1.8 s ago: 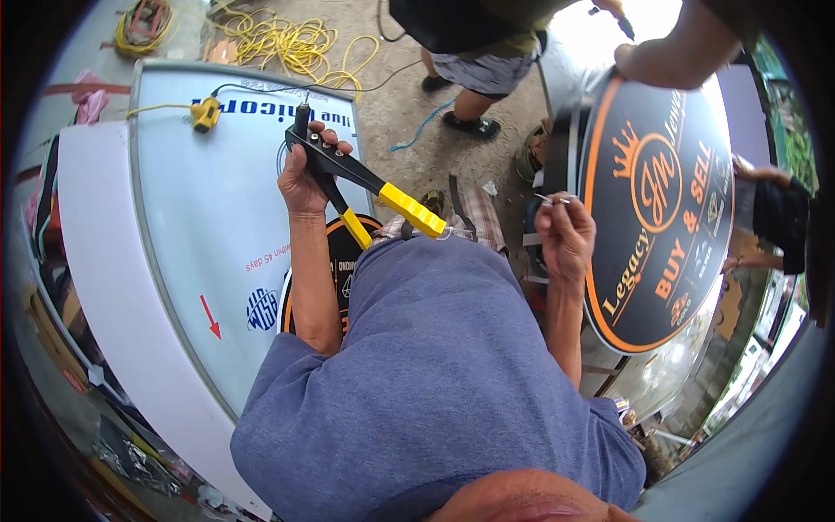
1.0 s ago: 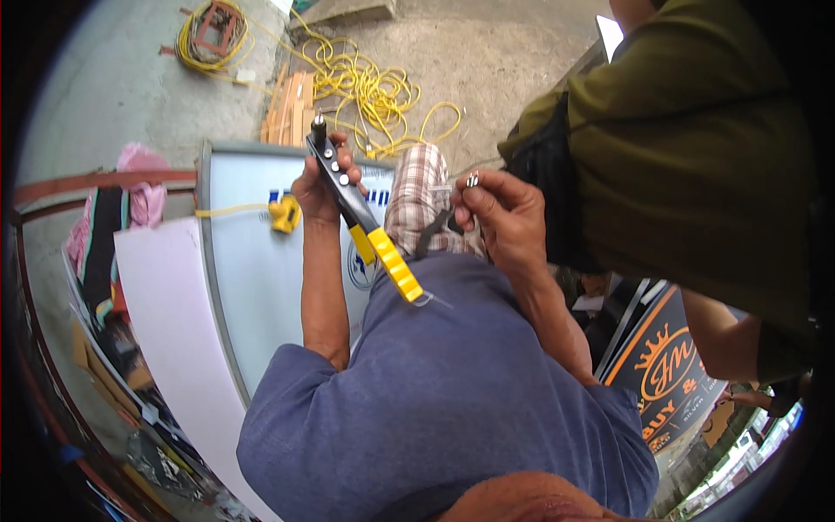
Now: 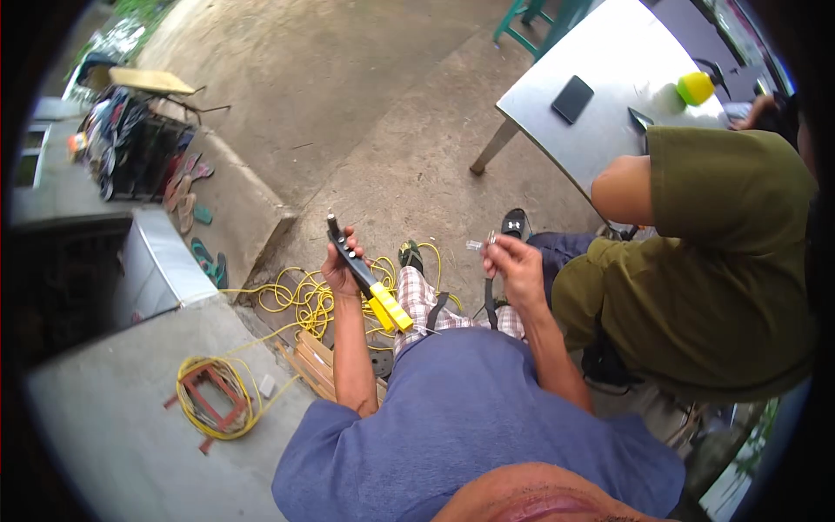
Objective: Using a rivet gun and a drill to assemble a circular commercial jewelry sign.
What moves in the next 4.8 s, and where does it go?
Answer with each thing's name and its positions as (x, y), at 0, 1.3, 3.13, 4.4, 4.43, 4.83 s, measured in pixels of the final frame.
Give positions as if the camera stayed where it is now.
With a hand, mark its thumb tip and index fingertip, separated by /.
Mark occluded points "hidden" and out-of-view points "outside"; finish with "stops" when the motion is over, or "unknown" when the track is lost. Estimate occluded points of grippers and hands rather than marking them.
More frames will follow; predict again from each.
black rivet gun with yellow handles: (360, 271) outside (656, 41) (681, 185) stops
bunch of silver rivets: (481, 243) (575, 57) hidden (616, 89) stops
left hand: (323, 248)/(345, 229) outside (669, 42)/(669, 53) (700, 187)/(705, 202) stops
right hand: (493, 246)/(487, 239) (574, 64)/(577, 67) (620, 24)/(663, 53) (689, 195)/(685, 195) stops

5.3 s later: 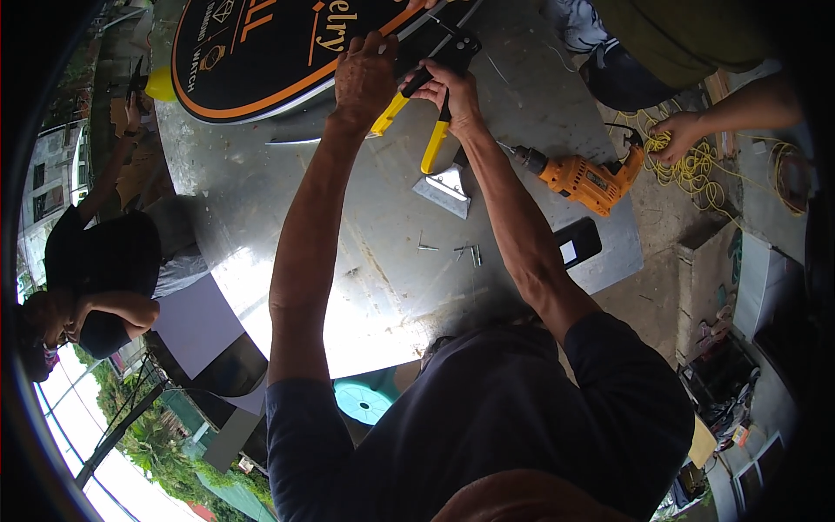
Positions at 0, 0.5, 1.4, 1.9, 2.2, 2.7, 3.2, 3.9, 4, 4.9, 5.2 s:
left hand: (398, 69)/(394, 41) (397, 69)/(393, 42) (414, 144)/(376, 89) (405, 123)/(382, 101) (380, 107)/(377, 95) (411, 113)/(385, 101) (429, 152)/(384, 102) (370, 111)/(368, 94) (378, 114)/(377, 97) (417, 141)/(379, 112) (393, 128)/(379, 105)
right hand: (432, 62)/(421, 63) (426, 57)/(416, 60) (420, 66)/(400, 74) (413, 56)/(410, 65) (442, 63)/(427, 92) (450, 64)/(433, 73) (420, 68)/(410, 68) (454, 78)/(448, 89) (464, 77)/(454, 88) (421, 59)/(412, 65) (408, 49)/(411, 64)

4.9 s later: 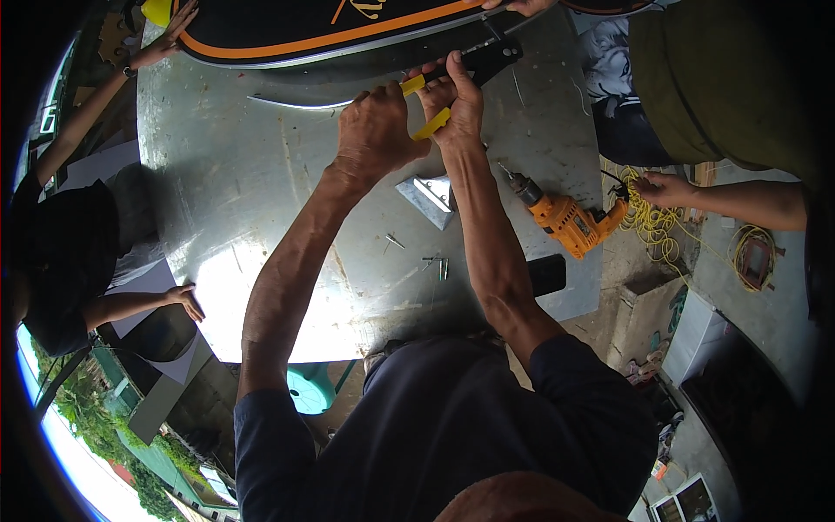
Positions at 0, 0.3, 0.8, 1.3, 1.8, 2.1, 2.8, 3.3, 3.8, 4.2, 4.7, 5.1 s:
black rivet gun with yellow handles: (466, 74) (463, 70) (473, 76) (469, 77) (463, 77) (489, 127) (438, 274) (346, 304) (351, 292) (354, 296) (373, 332) (375, 334)
single silver rivet: (394, 240) (394, 240) (394, 240) (394, 240) (394, 240) (394, 240) (394, 240) (394, 240) (401, 220) (413, 227) (365, 266) (364, 271)
left hand: (420, 141)/(390, 98) (398, 120)/(392, 90) (381, 94)/(386, 70) (453, 162)/(394, 81) (416, 134)/(403, 97) (435, 185)/(427, 151) (409, 305)/(415, 309) (336, 323)/(352, 330) (332, 328)/(329, 322) (331, 328)/(320, 320) (345, 354)/(328, 347) (347, 354)/(330, 347)
right hand: (457, 57)/(442, 60) (446, 42)/(441, 58) (486, 89)/(472, 95) (466, 69)/(446, 59) (451, 57)/(445, 66) (470, 105)/(472, 126) (428, 302)/(429, 290) (410, 243)/(415, 229) (407, 221)/(413, 215) (415, 231)/(411, 214) (365, 261)/(357, 236) (367, 265)/(356, 244)

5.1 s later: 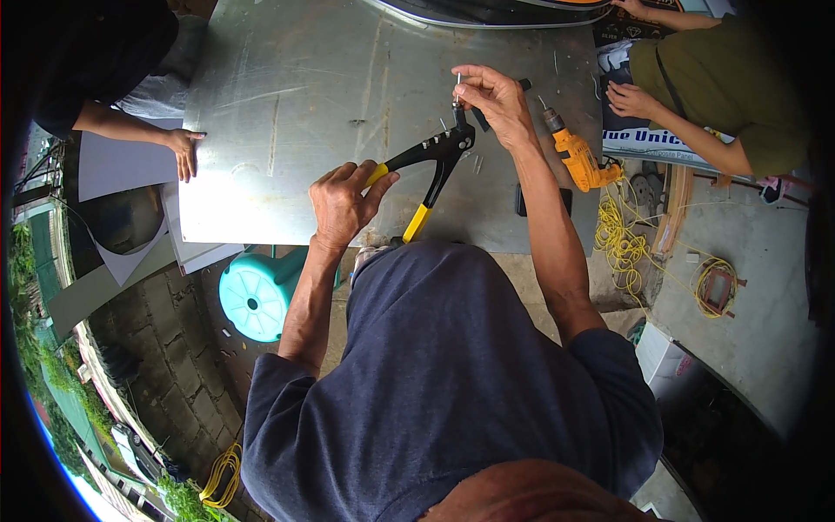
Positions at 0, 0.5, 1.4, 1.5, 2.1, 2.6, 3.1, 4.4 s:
black rivet gun with yellow handles: (436, 158) (436, 156) (428, 138) (426, 147) (393, 144) (371, 146) stops
single silver rivet: (458, 89) (457, 88) (430, 81) (427, 91) (375, 105) (337, 122) stops
left hand: (395, 177)/(375, 169) (396, 176)/(377, 167) (389, 162)/(368, 155) (389, 165)/(371, 162) (365, 169)/(353, 180) (356, 175)/(355, 194) (351, 177)/(356, 190) (369, 179)/(358, 188)
right hand: (459, 88)/(454, 74) (456, 90)/(452, 75) (450, 177)/(442, 173) (443, 185)/(438, 181) (465, 206)/(460, 206) (513, 232)/(508, 234) (544, 230)/(538, 235) (589, 198)/(589, 198)

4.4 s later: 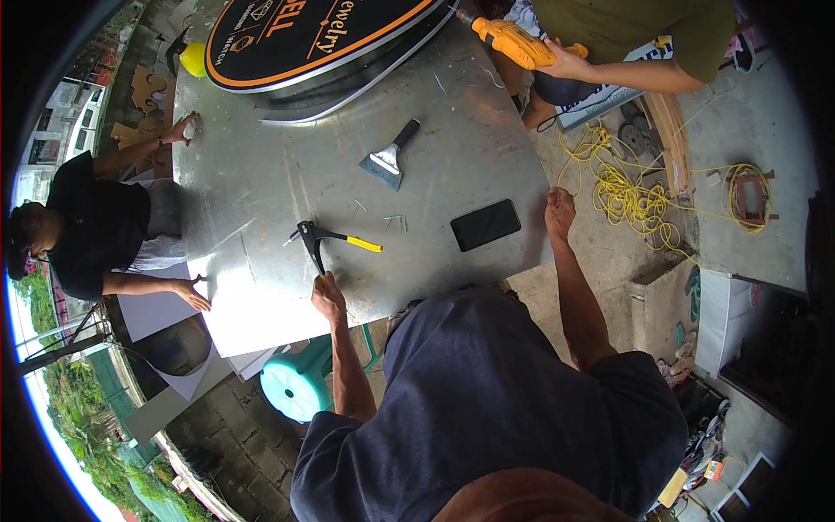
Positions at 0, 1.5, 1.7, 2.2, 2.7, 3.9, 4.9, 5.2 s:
black rivet gun with yellow handles: (320, 241) (308, 277) (283, 293) (289, 283) (381, 209) (473, 177) stops
single silver rivet: (288, 241) (264, 278) (241, 299) (243, 283) (332, 189) (438, 150) stops
black smartphone: (485, 226) (475, 232) (435, 256) (367, 266) stops
left hand: (329, 271)/(328, 280) (320, 310)/(320, 319) (304, 327)/(304, 334) (306, 320)/(304, 326) (377, 254)/(368, 253) (453, 205)/(447, 206) (403, 122)/(392, 118) (294, 71)/(300, 91)
right hand: (550, 189)/(552, 188) (505, 240)/(488, 202) (466, 260)/(449, 225) (393, 276)/(377, 242) (448, 222)/(448, 202) (531, 158)/(528, 174) (538, 159)/(534, 175) (538, 163)/(536, 175)

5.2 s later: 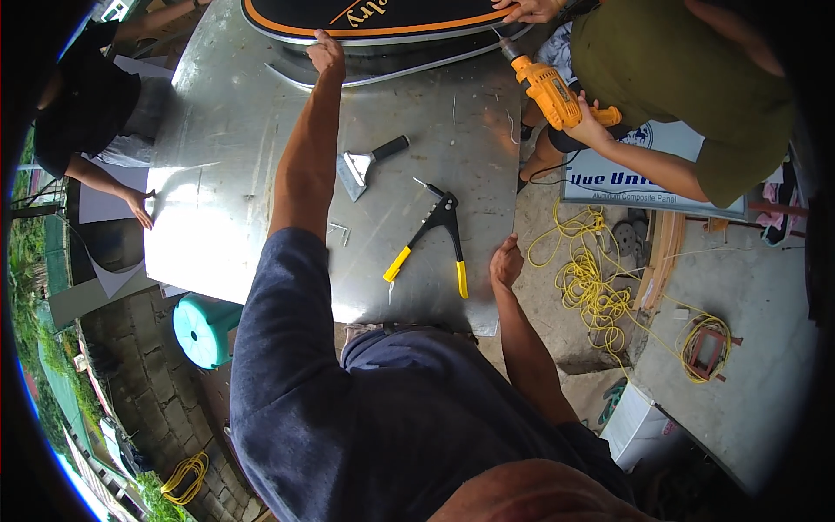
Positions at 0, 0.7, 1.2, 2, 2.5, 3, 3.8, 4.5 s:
black rivet gun with yellow handles: (441, 221) (441, 221) (441, 221) (441, 221) (441, 221) (444, 220) (408, 196) (384, 201)
single silver rivet: (417, 181) (417, 181) (417, 181) (417, 181) (417, 181) (416, 182) (405, 128) (360, 128)
left hand: (318, 29)/(317, 51) (327, 34)/(310, 44) (328, 34)/(315, 48) (329, 31)/(313, 45) (332, 46)/(326, 54) (416, 266)/(403, 249) (386, 261)/(377, 244) (344, 246)/(329, 228)
right hand: (514, 233)/(507, 241) (516, 236)/(511, 242) (514, 236)/(509, 244) (516, 236)/(512, 242) (516, 236)/(513, 243) (463, 251)/(476, 240) (416, 223)/(419, 208) (427, 206)/(369, 182)

